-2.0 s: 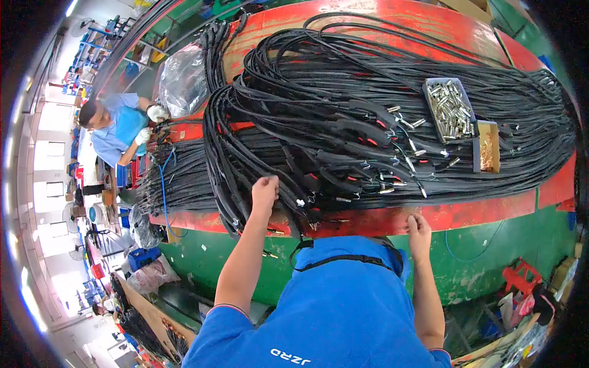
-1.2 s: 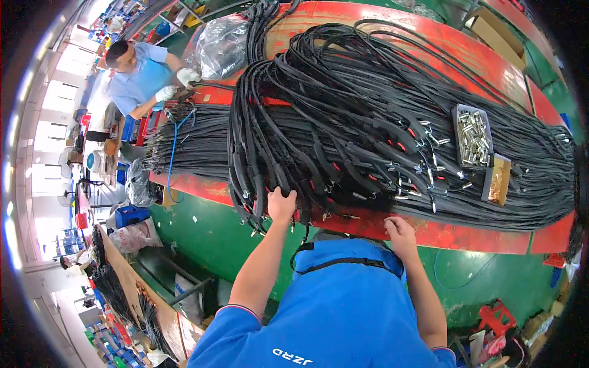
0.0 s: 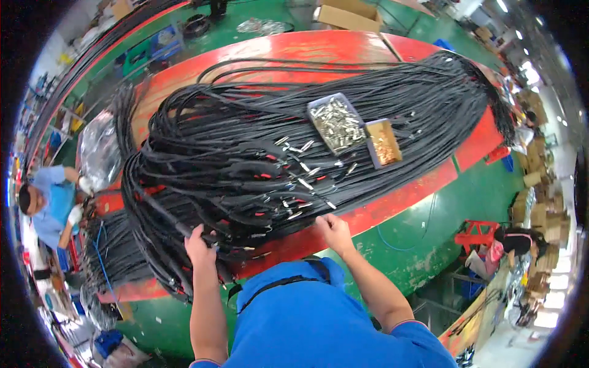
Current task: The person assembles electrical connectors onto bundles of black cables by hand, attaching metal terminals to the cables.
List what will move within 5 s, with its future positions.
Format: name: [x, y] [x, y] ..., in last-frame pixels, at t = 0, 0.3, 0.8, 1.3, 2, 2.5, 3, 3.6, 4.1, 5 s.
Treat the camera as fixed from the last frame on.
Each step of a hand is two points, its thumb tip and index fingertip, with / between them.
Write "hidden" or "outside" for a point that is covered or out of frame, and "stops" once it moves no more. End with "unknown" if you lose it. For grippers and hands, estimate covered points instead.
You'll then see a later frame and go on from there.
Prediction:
black welding torch with cable: [196, 237] [200, 228] [188, 244] [189, 233] [183, 233] [175, 241] stops
small copper contact tip: hidden hidden hidden [387, 141] [282, 201] [234, 241] stops
left hand: [203, 225]/[199, 224] [192, 217]/[196, 220] [174, 228]/[180, 235] [176, 221]/[181, 225] [168, 217]/[176, 224] [159, 225]/[166, 232] stops
right hand: [321, 220]/[323, 222] [388, 173]/[389, 172] [380, 145]/[384, 145] [386, 138]/[393, 138] [290, 205]/[286, 201] [239, 245]/[237, 237] [235, 248]/[234, 240] [236, 237]/[245, 243] [236, 241]/[238, 238] [238, 245]/[240, 240]

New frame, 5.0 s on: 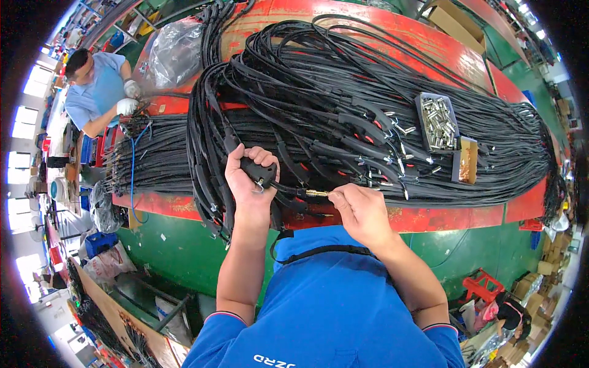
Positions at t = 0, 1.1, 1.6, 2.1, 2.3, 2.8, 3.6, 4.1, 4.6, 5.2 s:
small copper contact tip: [328, 194] [327, 196] [327, 198] [322, 201] [321, 201] [316, 199] [318, 196] [312, 208] [332, 195] [325, 193]
left hand: [243, 146]/[247, 156] [243, 145]/[248, 156] [243, 145]/[246, 157] [242, 148]/[244, 159] [241, 148]/[243, 160] [238, 145]/[241, 157] [232, 152]/[240, 160] [233, 158]/[241, 165] [243, 147]/[251, 159] [247, 143]/[255, 156]
right hand: [335, 199]/[340, 195] [333, 199]/[338, 197] [335, 201]/[339, 197] [329, 197]/[333, 209] [330, 198]/[330, 211] [328, 204]/[332, 200] [318, 213]/[319, 195] [308, 212]/[311, 203] [329, 201]/[331, 193] [390, 171]/[388, 171]

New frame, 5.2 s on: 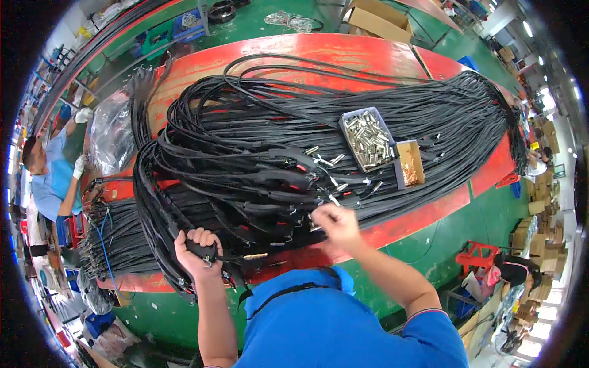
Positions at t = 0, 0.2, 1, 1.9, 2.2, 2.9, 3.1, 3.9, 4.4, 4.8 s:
black welding torch with cable: [201, 248] [200, 253] [202, 242] [197, 246] [194, 249] [179, 260] [183, 259] [195, 252] stops
small copper contact tip: [261, 255] [259, 259] [266, 248] [264, 255] [260, 258] [235, 273] [244, 270] hidden hidden hidden
silver metal nozzle: hidden hidden [375, 131] [281, 256] [277, 261] [264, 270] [260, 274] [257, 270] stops
left hand: [182, 231]/[192, 240] [181, 234]/[191, 242] [184, 226]/[193, 233] [182, 227]/[189, 236] [180, 231]/[185, 239] [160, 245]/[169, 251] [165, 242]/[172, 248] [180, 234]/[186, 243] stops
right hand: [318, 216]/[317, 216] [368, 156]/[370, 154] [374, 131]/[375, 130] [284, 262]/[279, 252] [278, 268]/[273, 256] [266, 276]/[260, 264] [263, 281]/[258, 269] [258, 276]/[257, 265] [255, 275]/[256, 266] [252, 276]/[256, 272]

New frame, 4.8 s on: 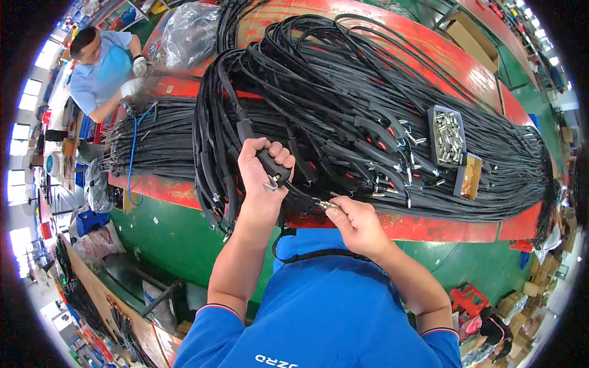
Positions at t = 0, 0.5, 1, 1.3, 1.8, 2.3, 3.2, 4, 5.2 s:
black welding torch with cable: [271, 164] [274, 166] [276, 166] [276, 163] [275, 167] [276, 168] [278, 166] [264, 158] [264, 174]
silver metal nozzle: [333, 207] [331, 209] [330, 210] [329, 210] [324, 213] [324, 214] [325, 212] [332, 192] [292, 209]
left hand: [267, 139]/[268, 148] [270, 141]/[269, 148] [272, 140]/[272, 149] [269, 137]/[269, 146] [267, 142]/[265, 150] [268, 143]/[267, 150] [270, 140]/[270, 149] [260, 135]/[262, 143] [258, 148]/[277, 159]
right hand: [331, 210]/[332, 207] [332, 204]/[329, 221] [323, 207]/[330, 210] [324, 213]/[332, 204] [318, 212]/[323, 219] [322, 198]/[323, 221] [322, 206]/[324, 218] [345, 204]/[340, 192] [302, 221]/[303, 203]

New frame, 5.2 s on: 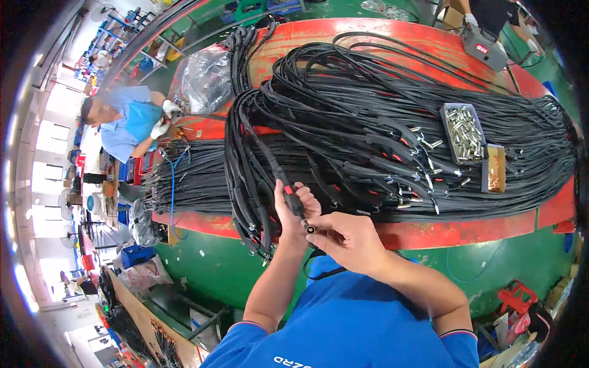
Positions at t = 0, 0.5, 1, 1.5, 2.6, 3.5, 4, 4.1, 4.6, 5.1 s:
black welding torch with cable: [294, 201] [295, 201] [342, 167] [354, 157] [348, 169] stops
silver metal nozzle: [311, 229] [309, 235] [394, 168] [408, 166] hidden hidden hidden hidden hidden hidden
black welding torch with cable: hidden hidden hidden hidden hidden [324, 217] [325, 209] [329, 206] [331, 199] [333, 193]
left hand: [279, 179]/[297, 187] [283, 179]/[299, 186] [334, 157]/[345, 162] [366, 151]/[364, 155] [319, 166]/[312, 171] [332, 231]/[338, 214] [332, 226]/[344, 207] [334, 222]/[345, 204] [337, 217]/[347, 197] [339, 211]/[352, 191]
right hand: [315, 238]/[315, 223] [310, 243]/[309, 227] [406, 231]/[407, 227] [416, 245]/[413, 246] [386, 232]/[384, 232] [397, 214]/[400, 209] [484, 221]/[484, 221] [493, 205]/[494, 204] [488, 173]/[491, 173] [492, 168]/[493, 170]

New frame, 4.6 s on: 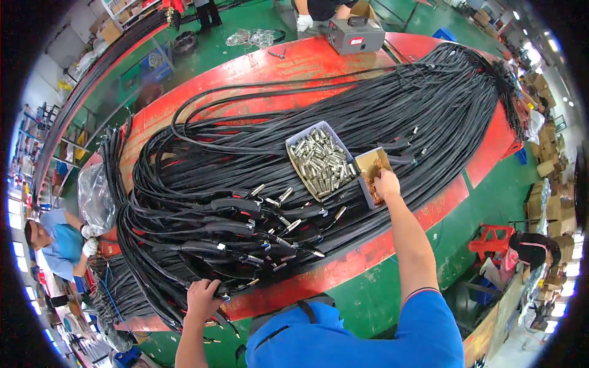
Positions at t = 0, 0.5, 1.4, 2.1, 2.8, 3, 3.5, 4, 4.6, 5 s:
black welding torch with cable: [209, 289] [206, 286] [191, 297] [183, 313] [186, 311] stops
small copper contact tip: hidden [375, 174] [249, 292] [218, 316] [218, 315] [221, 315] [220, 314] [226, 311] [220, 313] [222, 313]
left hand: [222, 301]/[220, 283] [220, 296]/[220, 278] [205, 301]/[197, 286] [195, 314]/[187, 303] stops
right hand: [379, 177]/[383, 175] [376, 175]/[380, 175] [257, 290]/[254, 285] [222, 318]/[220, 313] [221, 315]/[223, 312] [221, 313]/[232, 313] [222, 312]/[231, 310] [229, 309]/[238, 309] [225, 312]/[228, 310] [226, 313]/[231, 311]

